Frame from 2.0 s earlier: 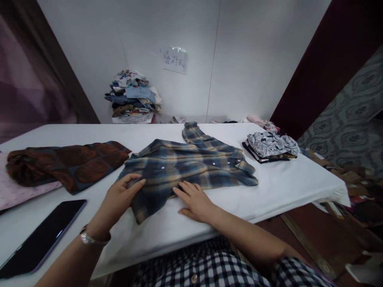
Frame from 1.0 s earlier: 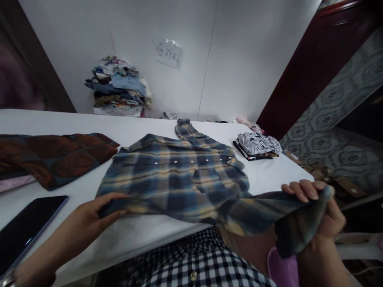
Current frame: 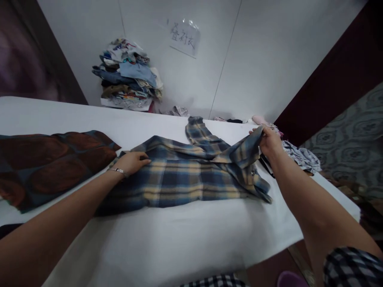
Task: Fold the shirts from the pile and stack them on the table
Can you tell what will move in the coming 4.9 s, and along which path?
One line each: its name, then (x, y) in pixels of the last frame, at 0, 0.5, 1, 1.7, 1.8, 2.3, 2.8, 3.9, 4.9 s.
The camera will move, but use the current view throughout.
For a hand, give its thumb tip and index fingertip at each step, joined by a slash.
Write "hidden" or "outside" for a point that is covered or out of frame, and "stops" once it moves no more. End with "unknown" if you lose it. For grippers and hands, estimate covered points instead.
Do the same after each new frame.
blue and yellow plaid shirt: (186, 174) (187, 168) (194, 175) (194, 170) (194, 170) (193, 173) (195, 176) (176, 180) (190, 193)
left hand: (151, 160)/(148, 160) (193, 168)/(197, 175) (195, 160)/(199, 154) (138, 189)/(146, 181) (135, 188)/(142, 185) (131, 208)/(135, 192) (112, 209)/(122, 207) (143, 143)/(138, 149) (118, 199)/(131, 195)
right hand: (261, 126)/(260, 127) (241, 132)/(235, 124) (246, 202)/(241, 187) (258, 198)/(248, 189) (258, 198)/(248, 188) (257, 204)/(247, 191) (267, 197)/(255, 189) (200, 135)/(203, 133) (261, 163)/(253, 156)

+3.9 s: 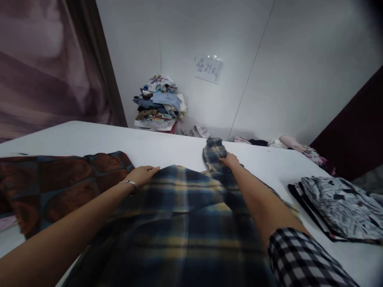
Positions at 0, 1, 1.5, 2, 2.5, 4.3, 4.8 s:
blue and yellow plaid shirt: (189, 214) (203, 251) (208, 256) (206, 279) outside (204, 243) (202, 241)
left hand: (160, 168)/(155, 172) (117, 244)/(133, 239) (114, 262)/(129, 255) (105, 264)/(122, 257) (134, 266)/(145, 248) unknown
right hand: (220, 159)/(223, 157) (312, 217)/(296, 202) (327, 236)/(324, 206) outside (335, 253)/(308, 204) (300, 227)/(294, 226) (273, 190)/(270, 188)

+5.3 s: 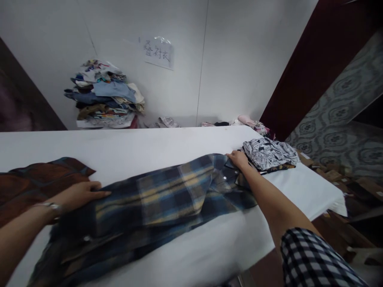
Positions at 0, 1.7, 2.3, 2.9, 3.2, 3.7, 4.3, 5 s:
blue and yellow plaid shirt: (171, 203) (200, 190) (212, 193) (208, 192) (194, 196) (188, 202) (186, 203) (208, 193)
left hand: (112, 188)/(97, 197) (92, 222)/(78, 229) (165, 172)/(158, 170) (147, 196)/(140, 198) (126, 208)/(120, 209) (128, 210)/(121, 208) (128, 208)/(117, 206) (191, 210)/(189, 194)
right hand: (226, 155)/(230, 159) (179, 217)/(176, 200) (192, 197)/(185, 191) (180, 219)/(173, 205) (179, 220)/(172, 209) (139, 226)/(145, 197) (139, 236)/(145, 209) (213, 201)/(212, 184)

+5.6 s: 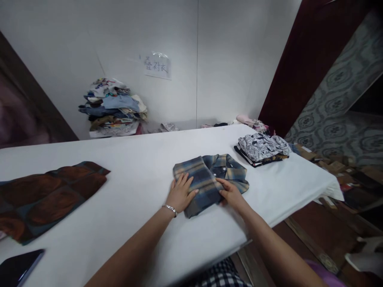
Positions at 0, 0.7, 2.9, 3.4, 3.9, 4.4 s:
blue and yellow plaid shirt: (208, 182) (209, 183) (179, 213) (179, 214) (177, 212) (180, 204)
left hand: (197, 190)/(193, 178) (200, 182)/(196, 173) (146, 211)/(141, 203) (147, 232)/(139, 216) (184, 242)/(177, 213) (169, 228)/(176, 206)
right hand: (219, 192)/(214, 179) (207, 172)/(204, 172) unknown

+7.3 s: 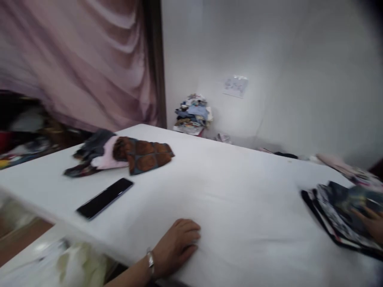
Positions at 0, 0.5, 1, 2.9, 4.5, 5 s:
brown and teal patterned shirt: (144, 154) (144, 154) (144, 155) (217, 202) (225, 205) (216, 202)
left hand: (194, 244)/(201, 241) (176, 212)/(179, 203) (135, 163)/(131, 162) (194, 166)/(194, 155) (177, 155)/(177, 155) (177, 168)/(178, 170)

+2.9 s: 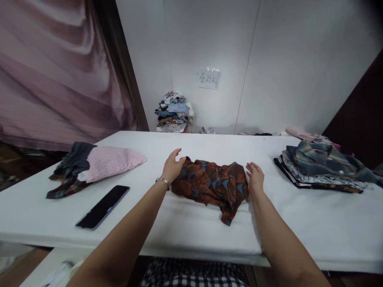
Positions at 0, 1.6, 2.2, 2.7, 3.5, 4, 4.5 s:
brown and teal patterned shirt: (211, 183) (218, 185) (210, 184) (208, 185) (210, 180) (175, 122) (210, 146)
left hand: (185, 158)/(183, 149) (167, 153)/(167, 153) (170, 164)/(171, 166) (186, 190)/(190, 195) (161, 146)/(167, 141) unknown
right hand: (250, 164)/(248, 163) (276, 165)/(276, 166) (224, 172)/(223, 171) (186, 189)/(185, 184) (207, 161)/(206, 156) (203, 128)/(197, 124) (240, 134)/(237, 131)

